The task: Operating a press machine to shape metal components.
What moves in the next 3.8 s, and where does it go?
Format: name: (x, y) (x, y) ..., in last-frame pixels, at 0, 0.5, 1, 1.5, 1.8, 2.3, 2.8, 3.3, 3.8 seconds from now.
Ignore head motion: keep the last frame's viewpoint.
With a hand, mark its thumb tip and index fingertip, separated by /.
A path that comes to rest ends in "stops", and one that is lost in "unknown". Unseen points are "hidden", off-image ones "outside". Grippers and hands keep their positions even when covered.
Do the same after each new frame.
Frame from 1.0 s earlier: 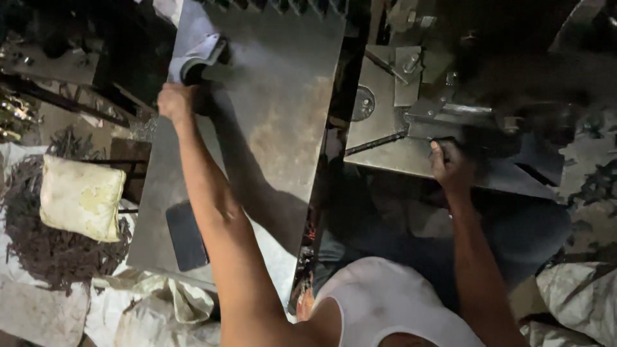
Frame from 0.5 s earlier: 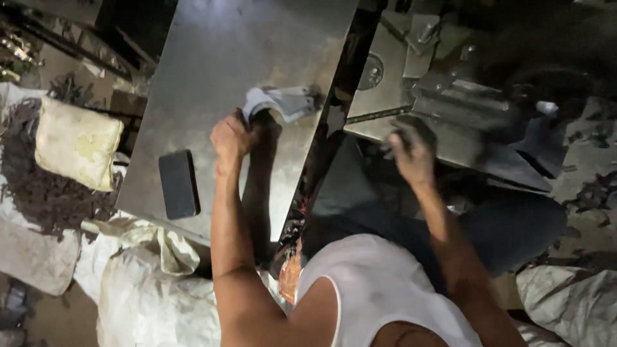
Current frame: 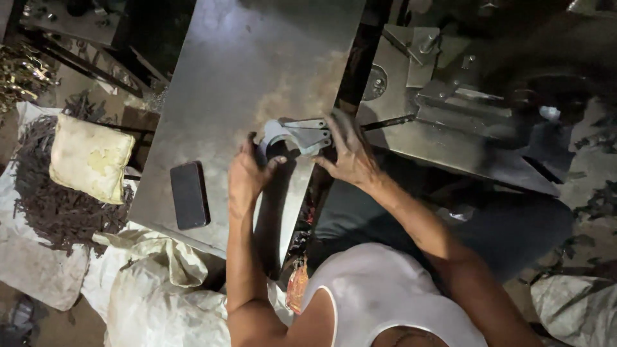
left hand: (279, 158)/(254, 139) (265, 170)/(256, 150) (265, 167)/(248, 151) (265, 175)/(256, 155) (281, 174)/(263, 154) (267, 168)/(257, 151) (270, 166)/(258, 150) (274, 170)/(261, 155) (269, 142)/(253, 125)
right hand: (312, 160)/(328, 113) (321, 138)/(314, 114) (317, 141)/(314, 118) (323, 139)/(317, 119) (322, 144)/(318, 115) (321, 143)/(315, 113) (320, 136)/(317, 113) (320, 125)/(328, 107) (325, 136)/(326, 132)

